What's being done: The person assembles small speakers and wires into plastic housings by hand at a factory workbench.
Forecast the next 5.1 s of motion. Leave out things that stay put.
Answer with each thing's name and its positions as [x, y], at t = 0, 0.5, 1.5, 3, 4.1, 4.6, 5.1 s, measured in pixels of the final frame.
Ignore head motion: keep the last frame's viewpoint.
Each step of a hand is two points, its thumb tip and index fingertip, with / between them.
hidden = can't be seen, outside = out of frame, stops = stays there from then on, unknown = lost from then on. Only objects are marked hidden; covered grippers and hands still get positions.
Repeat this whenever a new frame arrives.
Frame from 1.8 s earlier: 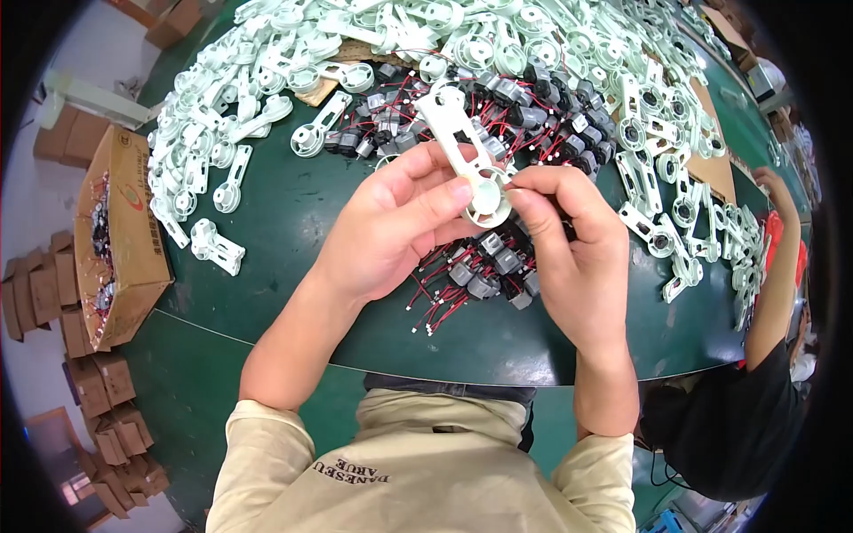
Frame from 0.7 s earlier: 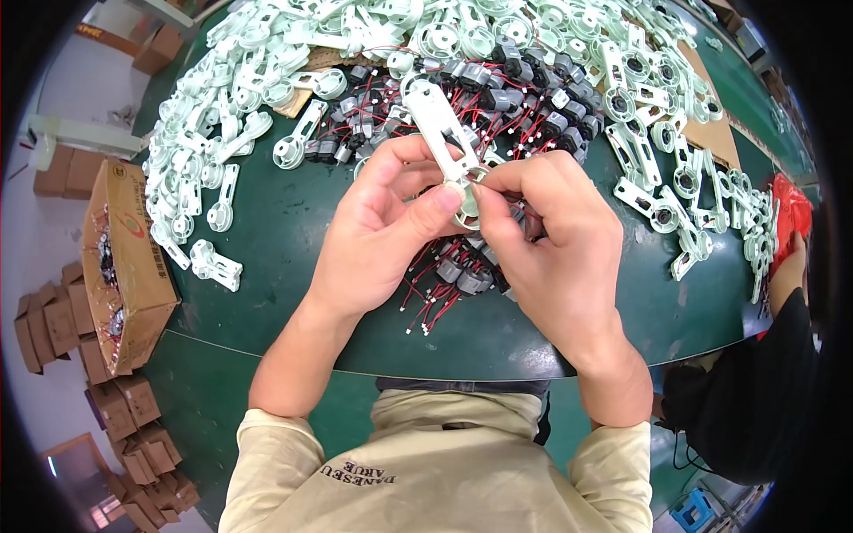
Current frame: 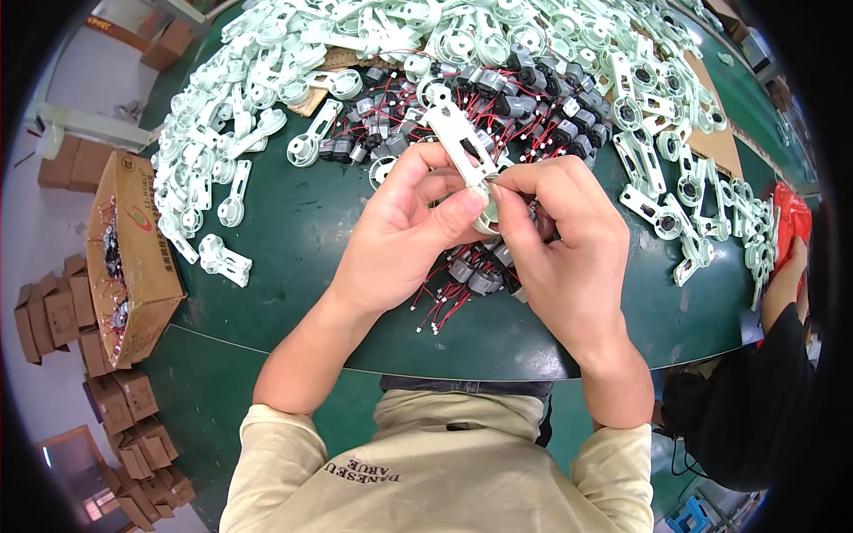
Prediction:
pale green plastic housing: [468, 164] [431, 151] [459, 149] [443, 152] [489, 169] [482, 147] [639, 98]
small black and gray speaker with wires: [541, 223] [519, 216] [499, 200] [462, 196] [510, 199] [481, 193] [647, 115]
left hand: [469, 196]/[474, 156] [436, 171]/[431, 137] [457, 197]/[456, 152] [464, 199]/[459, 157] [478, 227]/[487, 183] [483, 222]/[473, 159] [368, 134]/[353, 111]
right hand: [510, 196]/[514, 188] [508, 220]/[510, 177] [490, 222]/[501, 180] [491, 207]/[489, 182] [508, 191]/[519, 171] [484, 201]/[493, 160] [649, 121]/[657, 109]

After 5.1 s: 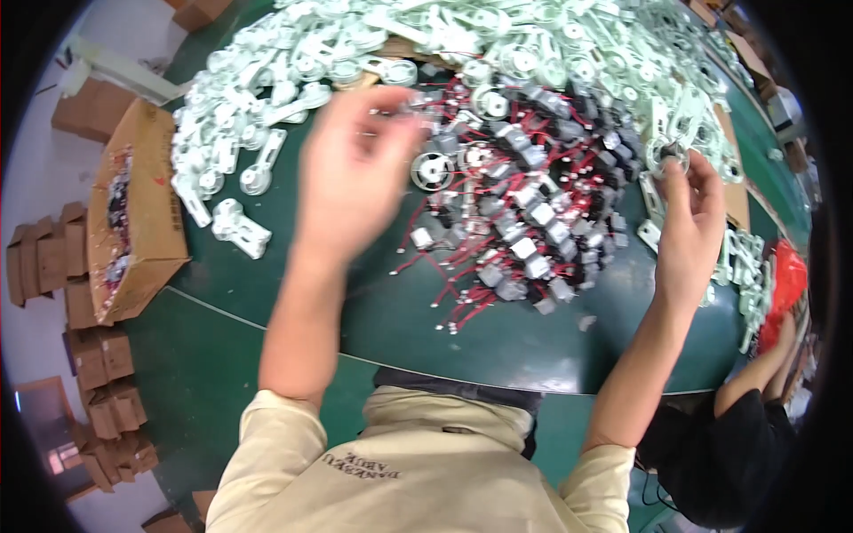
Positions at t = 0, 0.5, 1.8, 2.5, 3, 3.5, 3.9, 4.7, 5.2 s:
pale green plastic housing: [342, 118] [330, 120] [527, 163] [481, 141] [452, 120] [519, 160] [487, 154] [512, 154] [531, 165]
small black and gray speaker with wires: hidden hidden [583, 235] [550, 226] [533, 200] [540, 199] [503, 189] [527, 193] [536, 202]
left hand: [418, 125]/[405, 101] [334, 131]/[315, 128] [526, 216]/[525, 160] [475, 161]/[475, 125] [448, 141]/[449, 107] [515, 209]/[519, 171] [510, 209]/[519, 158] [513, 207]/[523, 169] [525, 220]/[528, 185]
right hand: [672, 162]/[679, 152] [580, 214]/[577, 191] [552, 203]/[563, 203] [528, 229]/[542, 210] [535, 218]/[550, 177] [530, 217]/[546, 183] [535, 216]/[537, 186] [551, 196]/[547, 167] [542, 201]/[541, 172]

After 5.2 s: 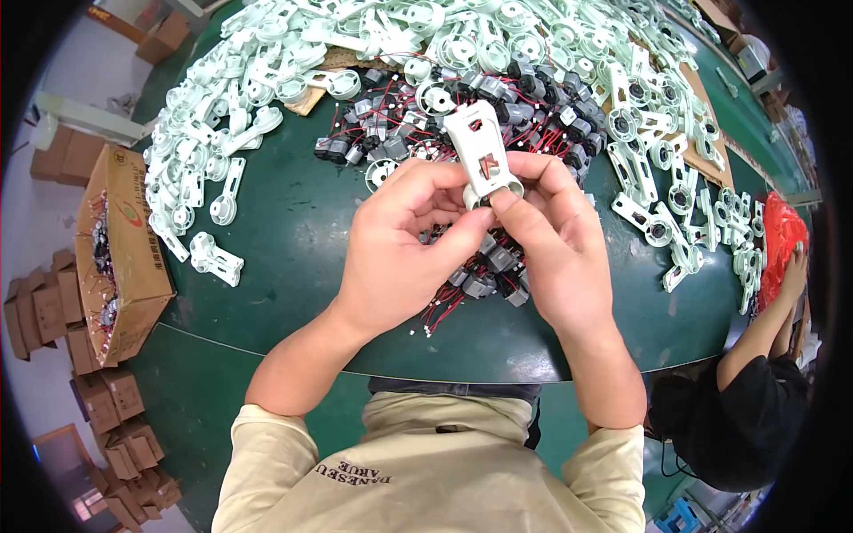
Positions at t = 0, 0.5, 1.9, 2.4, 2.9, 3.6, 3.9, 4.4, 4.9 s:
pale green plastic housing: [219, 257] [219, 257] hidden [248, 225] [306, 115] [458, 158] [469, 160] [469, 155] [434, 141]
small black and gray speaker with wires: hidden hidden hidden hidden [620, 191] [551, 230] [552, 231] [553, 232] [519, 212]
left hand: [485, 216]/[483, 178] [476, 213]/[474, 167] [240, 151]/[238, 147] [245, 236]/[244, 204] [312, 110]/[315, 114] [456, 188]/[467, 140] [461, 192]/[475, 148] [466, 194]/[478, 143] [439, 167]/[441, 122]
right hand: [499, 194]/[497, 163] [503, 201]/[496, 163] [543, 192]/[537, 174] [615, 121]/[604, 113] [646, 128]/[636, 123] [499, 197]/[517, 199] [499, 197]/[517, 203] [498, 198]/[516, 205] [496, 209]/[507, 177]

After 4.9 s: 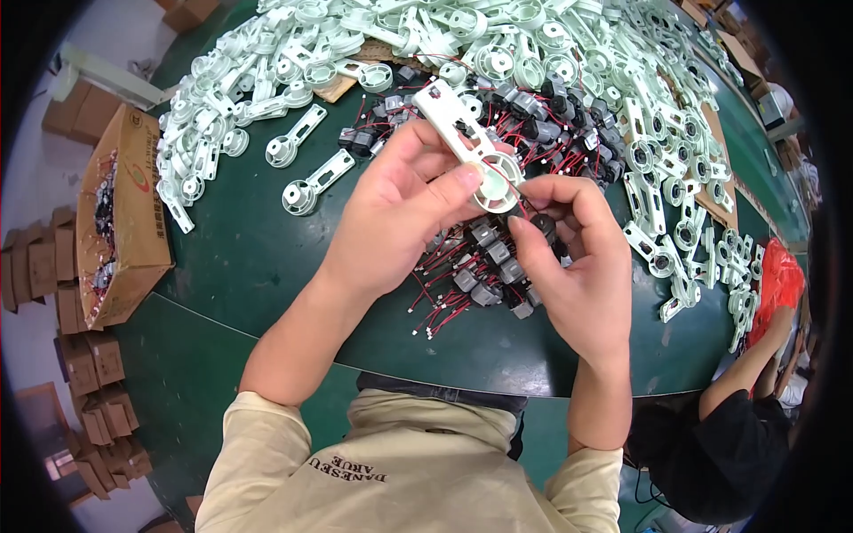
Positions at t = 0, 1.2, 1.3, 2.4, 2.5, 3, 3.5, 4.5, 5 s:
pale green plastic housing: [471, 147] [476, 154] [475, 156] [531, 177] [543, 194] [513, 153] [578, 135] hidden hidden
pale green plastic housing: [316, 184] [316, 184] [316, 184] [316, 184] [316, 184] [316, 184] [316, 184] [463, 154] [488, 160]
small black and gray speaker with wires: [540, 228] [493, 192] [492, 193] hidden hidden [520, 197] [580, 173] hidden hidden
left hand: [470, 173]/[476, 129] [498, 206]/[510, 160] [495, 204]/[508, 159] [509, 222]/[516, 174] [511, 231]/[522, 182] [510, 215]/[509, 165] [482, 216]/[478, 157] [445, 179]/[485, 144] [482, 200]/[484, 146]
right hand: [517, 222]/[532, 193] [518, 220]/[529, 188] [518, 219]/[528, 187] [528, 205]/[538, 178] [535, 206]/[543, 180] [530, 207]/[535, 170] [585, 178]/[594, 158] [540, 197]/[545, 178] [518, 201]/[530, 196]

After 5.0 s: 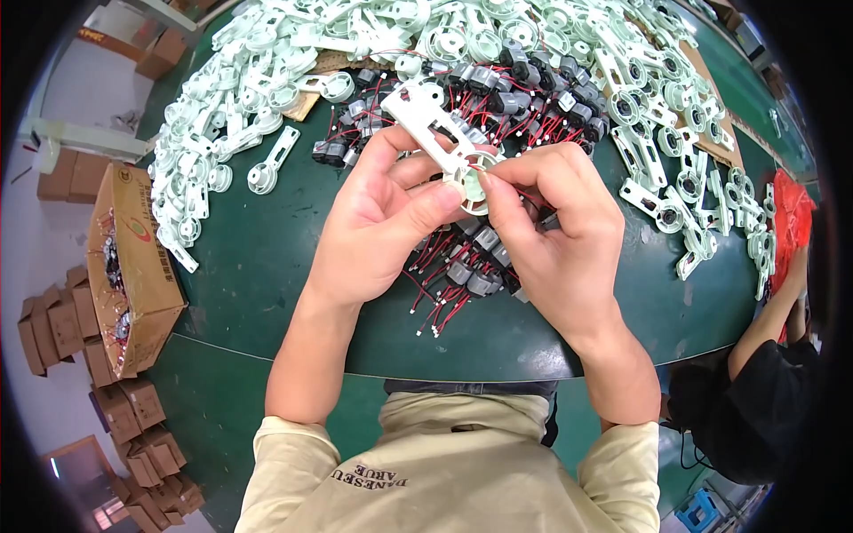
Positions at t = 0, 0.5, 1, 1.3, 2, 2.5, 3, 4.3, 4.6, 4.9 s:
pale green plastic housing: [446, 147] [454, 149] [459, 154] [459, 156] [385, 129] [406, 145] [419, 144] [465, 135] [415, 157] [421, 150]
small black and gray speaker with wires: [542, 213] [547, 218] [546, 221] [549, 222] [499, 178] [493, 189] [500, 180] [494, 179] [457, 176] [454, 185]
left hand: [452, 189]/[446, 132] [461, 197]/[456, 138] [460, 193]/[460, 141] [459, 191]/[463, 146] [376, 143]/[382, 118] [386, 159]/[403, 124] [400, 154]/[420, 129] [464, 191]/[463, 147] [463, 193]/[463, 142] [454, 196]/[454, 146]
right hand: [492, 182]/[503, 175] [501, 184]/[512, 182] [502, 192]/[511, 187] [500, 194]/[511, 187] [486, 188]/[519, 125] [500, 202]/[491, 137] [485, 189]/[489, 152] [488, 193]/[503, 166] [489, 199]/[488, 164] [490, 197]/[486, 166]

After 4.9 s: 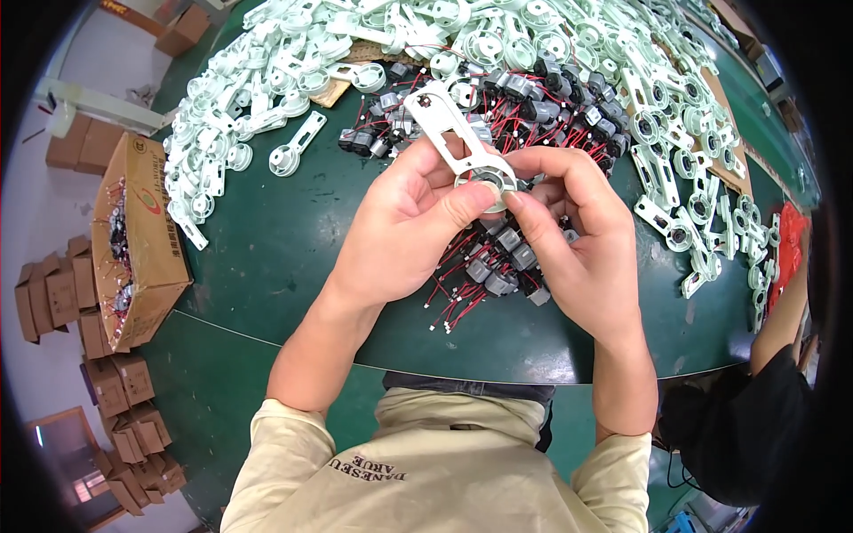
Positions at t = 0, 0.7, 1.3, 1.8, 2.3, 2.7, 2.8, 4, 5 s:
pale green plastic housing: [461, 147] [466, 152] [499, 155] [529, 175] [518, 143] [565, 112] [667, 114] hidden hidden
pale green plastic housing: [296, 145] [296, 145] [296, 145] [296, 145] [296, 145] [296, 145] [296, 145] [473, 136] [504, 143]
small black and gray speaker with wires: [486, 184] [483, 190] [528, 185] [525, 185] [521, 186] [572, 150] [673, 126] hidden hidden
left hand: [486, 195]/[489, 147] [487, 188]/[498, 158] [512, 207]/[511, 158] [514, 220]/[516, 186] [508, 209]/[498, 158] [500, 210]/[485, 135] [399, 142]/[380, 103] [470, 171]/[488, 132] [501, 196]/[496, 136]
right hand: [519, 199]/[519, 170] [515, 210]/[514, 169] [533, 188]/[538, 152] [541, 185]/[542, 156] [527, 194]/[531, 154] [578, 152]/[584, 130] [672, 131]/[682, 123] [595, 177]/[598, 159] [544, 190]/[552, 196]

